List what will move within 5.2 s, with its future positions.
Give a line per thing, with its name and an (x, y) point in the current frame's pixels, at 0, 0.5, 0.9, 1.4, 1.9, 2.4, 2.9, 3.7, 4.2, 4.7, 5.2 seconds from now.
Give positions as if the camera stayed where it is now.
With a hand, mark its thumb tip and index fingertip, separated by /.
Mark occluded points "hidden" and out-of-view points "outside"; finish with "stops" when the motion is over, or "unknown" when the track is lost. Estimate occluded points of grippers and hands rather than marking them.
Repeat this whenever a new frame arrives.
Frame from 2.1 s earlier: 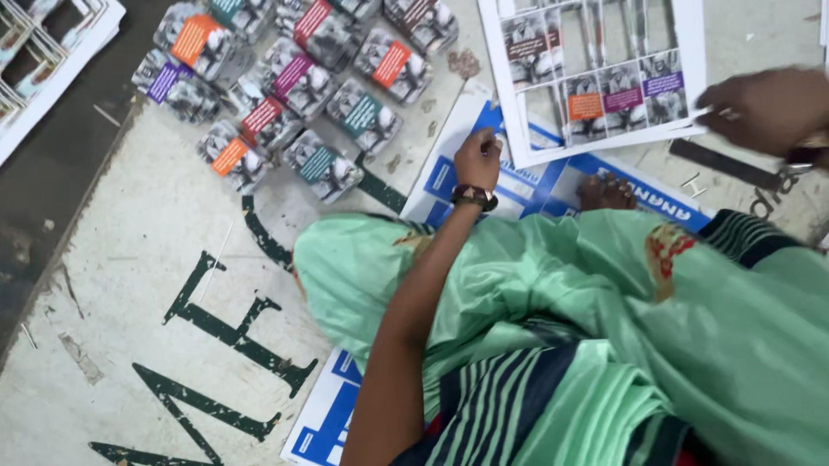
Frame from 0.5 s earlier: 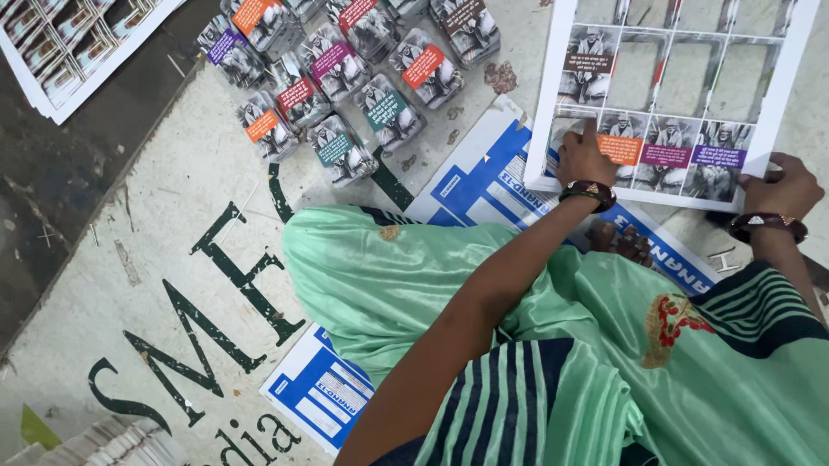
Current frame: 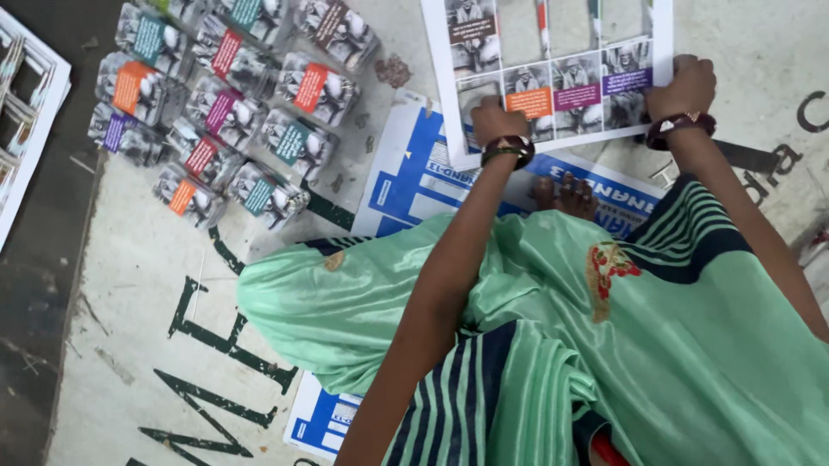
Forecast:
stack of white die-cut card sheets: (554, 58) (537, 87) (537, 109) (546, 90) (542, 35) (545, 57) (540, 85) (513, 28) (540, 45) (558, 72) (523, 104)
stack of orange-label cards: (528, 104) (512, 136) (510, 159) (513, 160) (533, 139) (556, 165) (543, 124) (201, 99) (143, 76) (117, 89) (117, 89)
left hand: (514, 106)/(500, 95) (518, 119)/(505, 116) (519, 136)/(509, 147) (531, 138)/(531, 146) (539, 98)/(536, 137) (507, 80)/(502, 121) (516, 122)/(508, 113) (221, 105)/(222, 112) (146, 82)/(132, 84) (207, 89)/(204, 85) (539, 152)/(520, 133)
right hand: (643, 80)/(671, 55) (628, 135)/(651, 110) (584, 159)/(590, 121) (532, 160)/(540, 134) (540, 139)/(547, 134) (563, 159)/(563, 157) (548, 128)/(543, 120) (490, 140)/(484, 132) (548, 158)/(543, 153) (603, 138)/(603, 138) (620, 146)/(648, 121)

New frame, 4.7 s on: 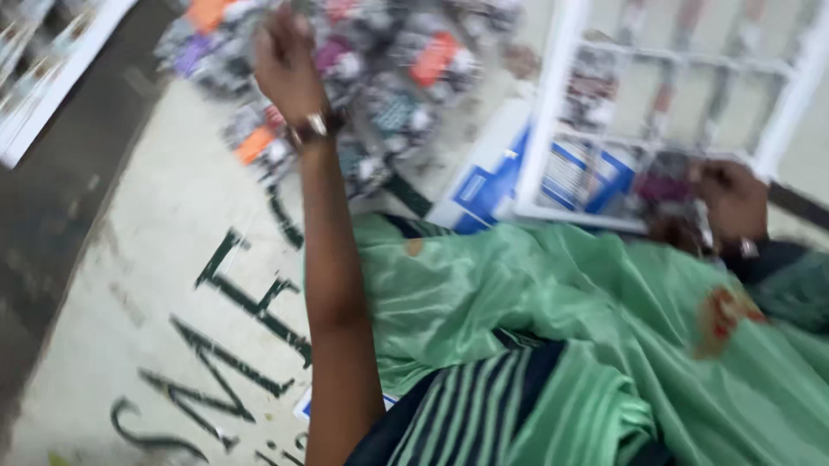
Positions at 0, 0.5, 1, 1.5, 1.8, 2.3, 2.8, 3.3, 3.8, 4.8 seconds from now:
stack of white die-cut card sheets: (667, 97) (619, 122) (609, 122) (607, 118) (607, 120) (619, 119) (614, 117) (616, 107) (671, 56) (671, 56)
stack of magenta-label cards: (663, 188) (663, 188) (663, 188) (649, 194) (650, 194) (632, 195) (664, 192) (722, 162) (586, 103) (548, 45)
left hand: (304, 30)/(299, 24) (625, 176)/(610, 152) (628, 156)/(601, 149) (629, 141)/(610, 154) (633, 142)/(624, 160) (629, 139)/(636, 145) (622, 119)/(610, 155) (616, 155)/(585, 174) (554, 117)/(550, 82) (541, 75)/(542, 65)
right hand: (696, 177)/(694, 177) (705, 188)/(743, 169) (684, 178)/(720, 166) (705, 163)/(719, 165) (701, 164)/(703, 160) (705, 172)/(723, 170) (636, 195)/(643, 182) (727, 146)/(718, 133) (584, 116)/(583, 87) (569, 47)/(564, 38)

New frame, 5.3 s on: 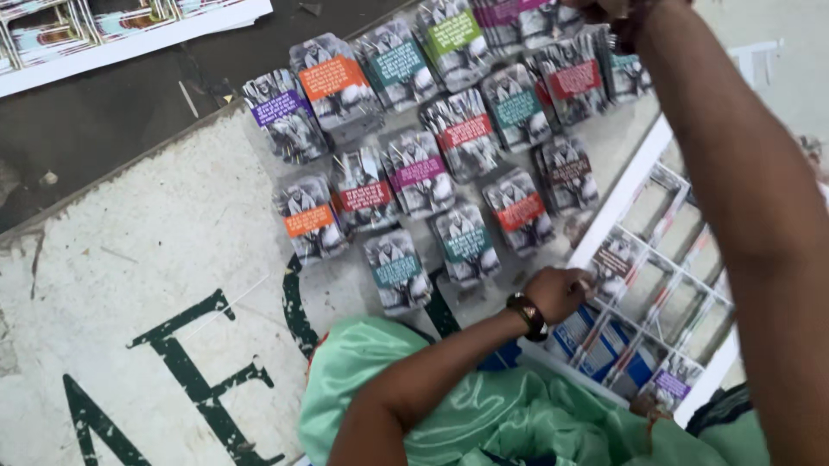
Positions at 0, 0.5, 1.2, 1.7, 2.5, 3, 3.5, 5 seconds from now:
stack of white die-cut card sheets: (674, 278) (674, 267) (630, 292) (629, 288) (652, 280) (669, 261) (664, 262) (632, 307)
stack of magenta-label cards: (556, 134) (509, 8) stops
stack of violet-label cards: (671, 384) (671, 384) (671, 384) (671, 384) (691, 388) (710, 384) (703, 385) (691, 391)
left hand: (588, 293)/(592, 284) (586, 301)/(592, 295) (583, 348)/(587, 343) (617, 364)/(610, 341) (668, 346)/(641, 330) (729, 333)/(687, 340) (710, 333)/(665, 329) (663, 325)/(646, 329)

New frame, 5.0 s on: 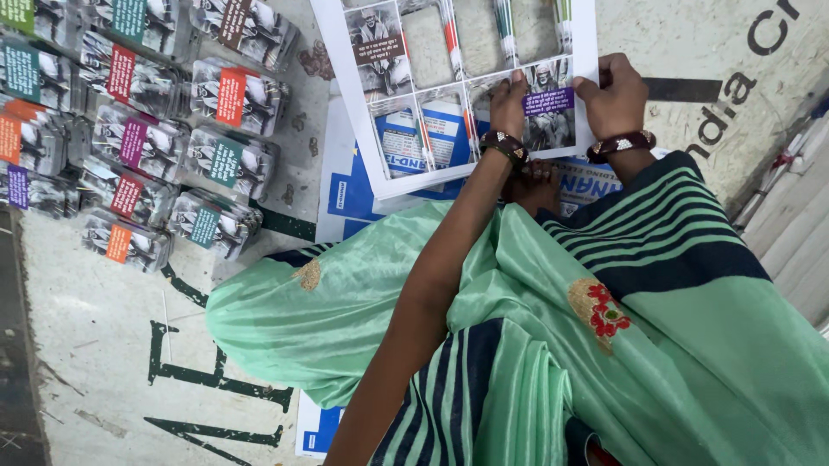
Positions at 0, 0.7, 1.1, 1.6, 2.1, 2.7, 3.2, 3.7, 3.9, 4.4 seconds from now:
stack of white die-cut card sheets: (466, 65) (479, 52) (466, 65) (452, 70) (464, 69) (439, 65) (425, 48) (416, 54) (411, 59) (419, 46)
stack of violet-label cards: (549, 104) (555, 93) (552, 93) (548, 93) (553, 92) (543, 102) (536, 112) (540, 110) (536, 105) (794, 36)
left hand: (523, 51)/(529, 64) (532, 27)/(534, 58) (531, 32)/(526, 61) (523, 36)/(502, 62) (532, 28)/(513, 57) (522, 54)/(542, 56) (517, 87)/(528, 80) (518, 81)/(535, 74) (503, 71)/(525, 85) (500, 57)/(515, 73)
right hand: (579, 80)/(593, 70) (590, 76)/(591, 40) (582, 72)/(586, 35) (573, 73)/(579, 39) (584, 61)/(582, 50) (579, 47)/(566, 98) (562, 60)/(555, 97) (548, 95)/(568, 65) (530, 113)/(539, 86) outside

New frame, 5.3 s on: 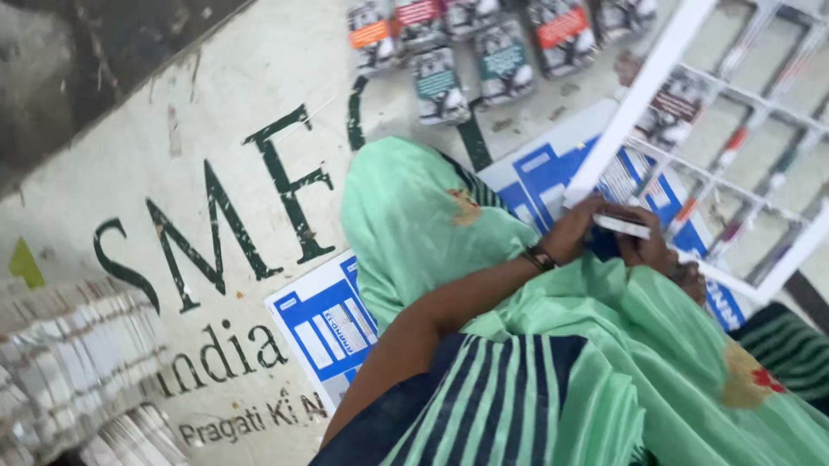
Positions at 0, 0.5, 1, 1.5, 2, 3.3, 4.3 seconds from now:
stack of white die-cut card sheets: (732, 142) (732, 142) (736, 129) (724, 148) (724, 155) (709, 166) (726, 164)
stack of violet-label cards: (622, 224) (626, 198) outside outside outside outside outside
left hand: (597, 226)/(612, 193) (604, 203)/(614, 173) outside outside outside (606, 126)/(604, 104) (632, 128)/(625, 114)
right hand: (620, 225)/(624, 208) (622, 205)/(634, 180) (622, 205)/(618, 194) (644, 226)/(640, 216) (641, 225)/(639, 215) (660, 134)/(666, 138) (669, 137)/(672, 144)

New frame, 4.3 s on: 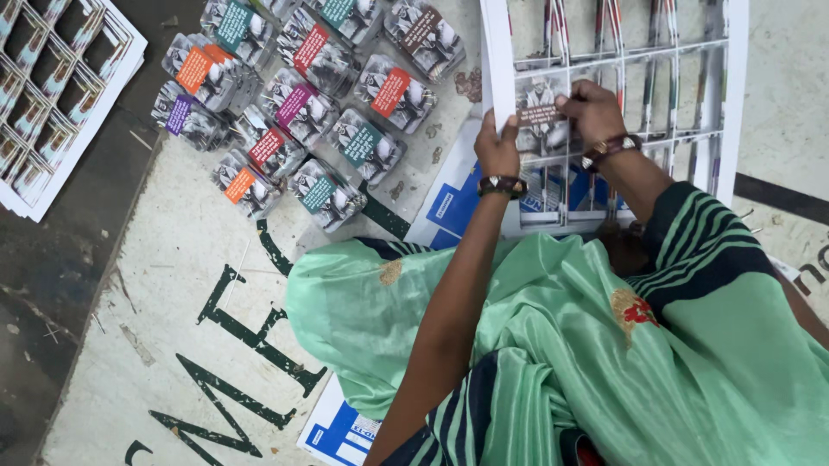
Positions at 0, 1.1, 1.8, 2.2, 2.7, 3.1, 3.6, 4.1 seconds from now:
stack of white die-cut card sheets: (615, 97) (641, 133) (629, 130) (597, 135) (638, 161) (637, 151) (618, 146) (619, 138)
left hand: (516, 113)/(505, 102) (534, 154)/(545, 190) (549, 200)/(544, 179) (557, 214)/(551, 192) (576, 275)/(585, 240) (575, 245)/(574, 219) (582, 235)/(582, 213) (556, 149)/(550, 137)
right hand: (555, 96)/(562, 100) (594, 169)/(588, 177) (565, 170)/(564, 166) (605, 190)/(630, 156) (587, 218)/(607, 237) (651, 196)/(677, 183) (634, 220)/(645, 189) (620, 121)/(621, 107)

